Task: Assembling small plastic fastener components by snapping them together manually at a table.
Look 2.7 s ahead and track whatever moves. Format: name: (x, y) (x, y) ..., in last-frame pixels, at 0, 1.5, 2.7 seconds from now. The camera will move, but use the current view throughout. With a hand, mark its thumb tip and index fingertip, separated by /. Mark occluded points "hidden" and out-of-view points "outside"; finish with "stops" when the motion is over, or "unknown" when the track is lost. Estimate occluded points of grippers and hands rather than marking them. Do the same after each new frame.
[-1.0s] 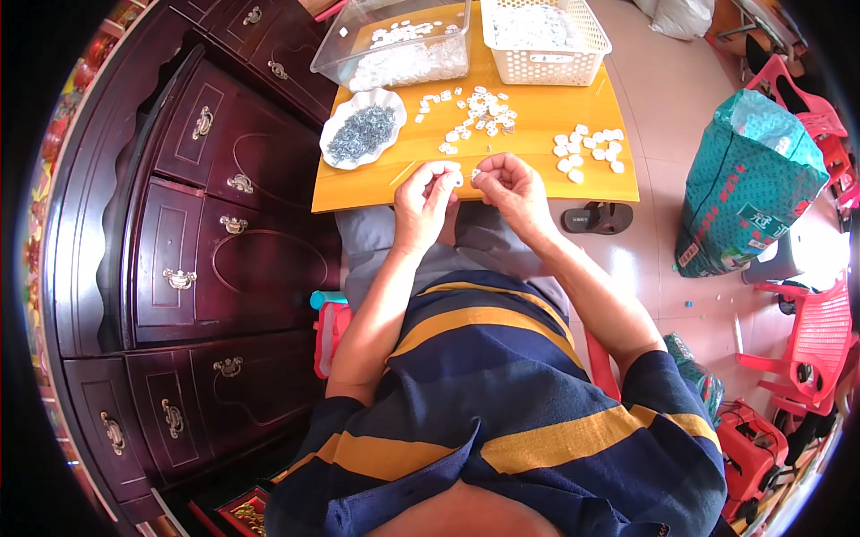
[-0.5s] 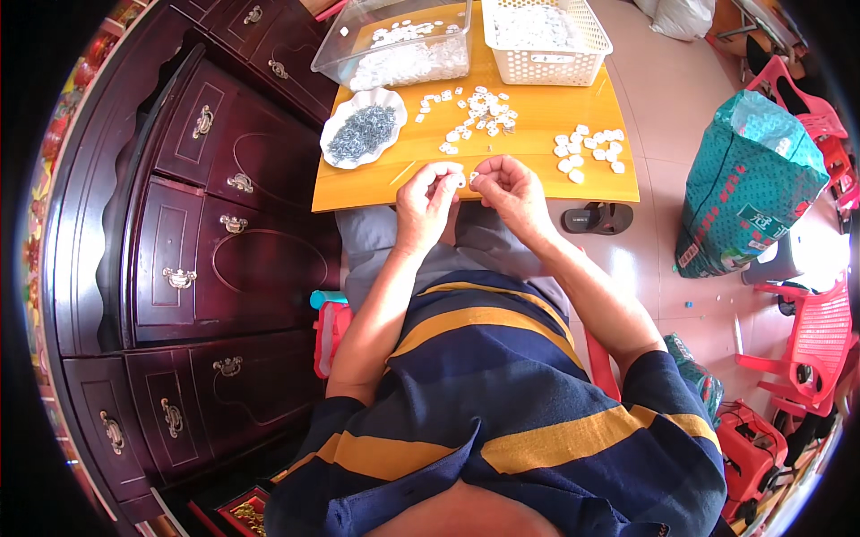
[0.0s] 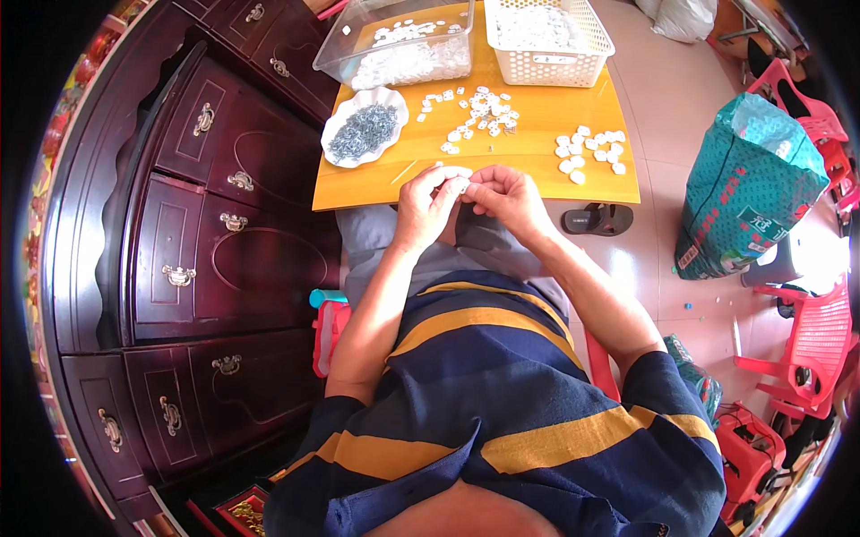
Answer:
white round plastic fastener base: (462, 187) (464, 187) (483, 179)
left hand: (460, 181)/(463, 177) (475, 197)/(468, 173) (470, 190)/(461, 167)
right hand: (470, 187)/(469, 186) (477, 177)/(468, 187) (491, 170)/(488, 182)

